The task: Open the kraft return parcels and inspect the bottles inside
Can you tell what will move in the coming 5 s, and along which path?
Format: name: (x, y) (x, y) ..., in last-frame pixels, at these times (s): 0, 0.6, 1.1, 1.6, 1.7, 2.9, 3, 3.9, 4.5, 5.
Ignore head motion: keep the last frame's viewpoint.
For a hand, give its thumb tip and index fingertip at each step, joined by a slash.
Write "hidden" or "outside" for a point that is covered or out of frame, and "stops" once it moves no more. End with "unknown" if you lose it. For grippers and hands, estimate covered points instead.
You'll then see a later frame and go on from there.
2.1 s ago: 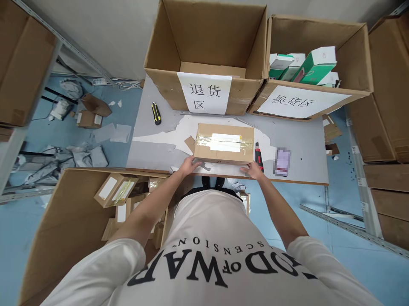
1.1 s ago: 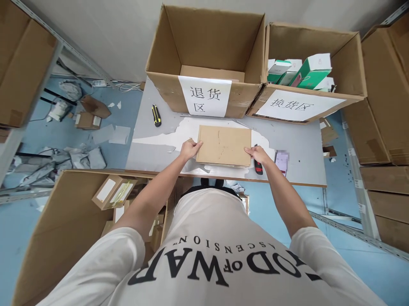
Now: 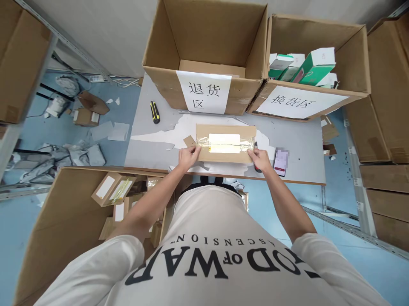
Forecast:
red and black utility knife: (257, 159) (257, 148) (245, 117) (198, 125) (199, 124) (287, 134) (287, 136) (285, 136) (276, 158) (286, 163)
left hand: (199, 148)/(196, 157) (207, 148)/(200, 146) (213, 158)/(212, 146) (214, 157)/(215, 146) (214, 157)/(215, 146) (216, 158)/(214, 144) (218, 159)/(214, 139) (219, 161)/(214, 130) (219, 160)/(214, 130) (219, 154)/(213, 130)
right hand: (247, 152)/(253, 160) (252, 157)/(259, 154) (253, 137)/(252, 122) (225, 136)/(208, 134) (226, 137)/(209, 133) (280, 151)/(277, 140) (273, 152)/(274, 141) (268, 154)/(265, 144) (266, 175)/(263, 164) (274, 173)/(275, 163)

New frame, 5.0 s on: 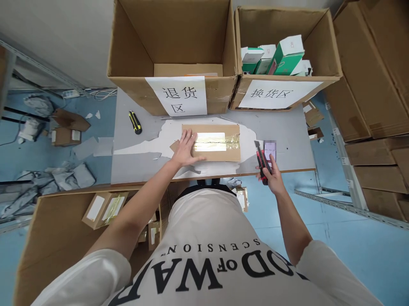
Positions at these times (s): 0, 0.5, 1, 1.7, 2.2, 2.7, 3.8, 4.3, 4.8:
small kraft parcel box: (211, 143) (211, 142) (211, 143) (211, 149) (211, 149) (204, 139) (198, 143) (198, 147) (199, 147)
red and black utility knife: (262, 163) (241, 159) (241, 131) (236, 129) (233, 172) (234, 131) (236, 148) (239, 153) (239, 168)
left hand: (204, 157)/(196, 134) (187, 132)/(188, 125) (184, 158)/(184, 153) (190, 173)/(191, 164) (195, 119)/(198, 122) (168, 137)/(173, 138) (198, 166)/(191, 134) (198, 165)/(190, 136) unknown
right hand: (262, 168)/(262, 157) (243, 161)/(242, 160) (244, 131)/(244, 133) (241, 134)/(242, 133) (237, 176)/(234, 174) (240, 135)/(239, 136) (238, 155)/(240, 145) (242, 162)/(239, 150) (242, 176)/(240, 164)

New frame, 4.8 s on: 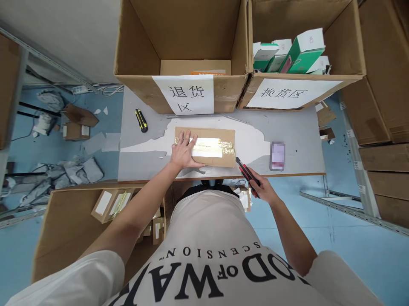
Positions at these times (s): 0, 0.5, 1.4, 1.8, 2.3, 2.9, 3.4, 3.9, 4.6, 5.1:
red and black utility knife: (247, 173) (259, 158) (246, 168) stops
pink and white book: hidden hidden hidden (185, 158) (185, 158) (185, 158) (185, 158) (185, 158) (185, 158) (194, 153)
white foam wrapping sheet: hidden hidden hidden (181, 158) (181, 158) (181, 158) (181, 158) (181, 158) (181, 158) (188, 153)
right hand: (249, 180)/(247, 167) (257, 166)/(263, 155) (217, 146)/(212, 132) (216, 128)/(220, 129) (221, 124)/(219, 114) (208, 162)/(211, 149) (213, 180)/(210, 173) (212, 157)/(214, 160) (221, 166)/(235, 137) (216, 145)/(221, 140)

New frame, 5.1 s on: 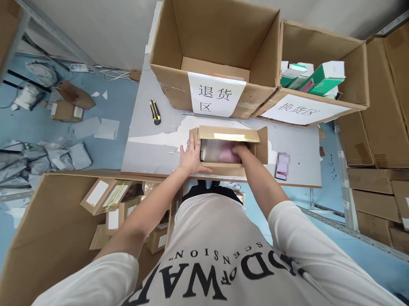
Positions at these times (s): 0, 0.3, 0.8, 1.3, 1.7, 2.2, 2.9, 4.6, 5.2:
small kraft parcel box: (226, 151) (226, 148) (225, 147) (226, 143) (232, 138) (237, 153) (216, 134) stops
pink and white book: (221, 152) (215, 148) (218, 150) (223, 149) (250, 162) (393, 161) hidden (313, 180) (337, 207)
white foam wrapping sheet: (216, 151) (211, 149) (214, 150) (218, 147) (233, 155) (305, 140) (293, 167) hidden (167, 147)
left hand: (211, 169)/(199, 138) (212, 168)/(198, 137) (212, 167)/(198, 138) (214, 163)/(199, 134) (216, 160)/(196, 132) (225, 161)/(202, 134) (246, 153)/(238, 140) unknown
right hand: (229, 148)/(233, 144) (225, 149)/(231, 143) (231, 147)/(236, 143) (234, 144)/(236, 139) (251, 146)/(251, 144) (310, 138)/(316, 127) (315, 180)/(274, 151) (287, 132)/(276, 132) (304, 124)/(293, 108)

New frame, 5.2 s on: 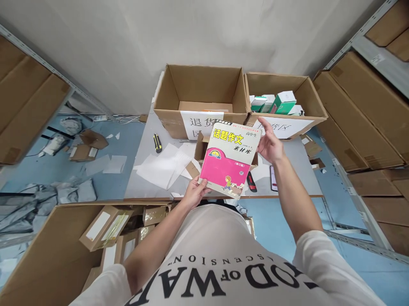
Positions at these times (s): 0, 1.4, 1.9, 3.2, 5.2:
small kraft parcel box: (201, 150) (201, 150) (201, 150) (201, 150) (225, 155)
pink and white book: (229, 159) (231, 152) (231, 154) (231, 154) (233, 108)
left hand: (207, 179)/(209, 176) (221, 177)/(218, 173) (220, 179)/(216, 175) (212, 181)/(213, 194) (206, 173)/(203, 168)
right hand: (261, 133)/(254, 124) (242, 127)/(240, 122) (250, 127)/(246, 116) (239, 124)/(239, 129) (241, 175)/(242, 171)

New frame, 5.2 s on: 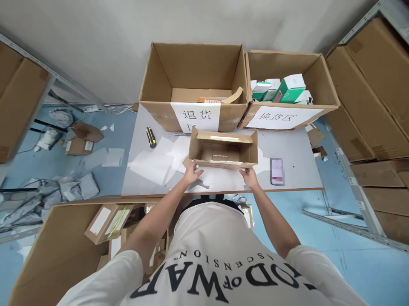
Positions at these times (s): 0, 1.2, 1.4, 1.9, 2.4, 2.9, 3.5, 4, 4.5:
small kraft parcel box: (224, 150) (218, 160) (217, 159) (218, 163) (215, 143) (213, 162) (211, 165) stops
red and black utility knife: (249, 187) (249, 187) (249, 187) (249, 187) (249, 187) (249, 187) (249, 187) (243, 165) hidden
left hand: (203, 171)/(200, 165) (193, 185)/(192, 176) (199, 187)/(197, 183) (192, 167)/(189, 169) (192, 140)/(188, 148) (189, 161)/(186, 168) (198, 173)/(188, 168) (196, 172)/(181, 168) (208, 187)/(201, 173)
right hand: (241, 171)/(242, 166) (243, 180)/(243, 171) (237, 185)/(236, 178) (246, 161)/(245, 166) (240, 137)/(242, 147) (239, 156)/(241, 166) (233, 167)/(235, 176) (248, 178)/(251, 170) unknown

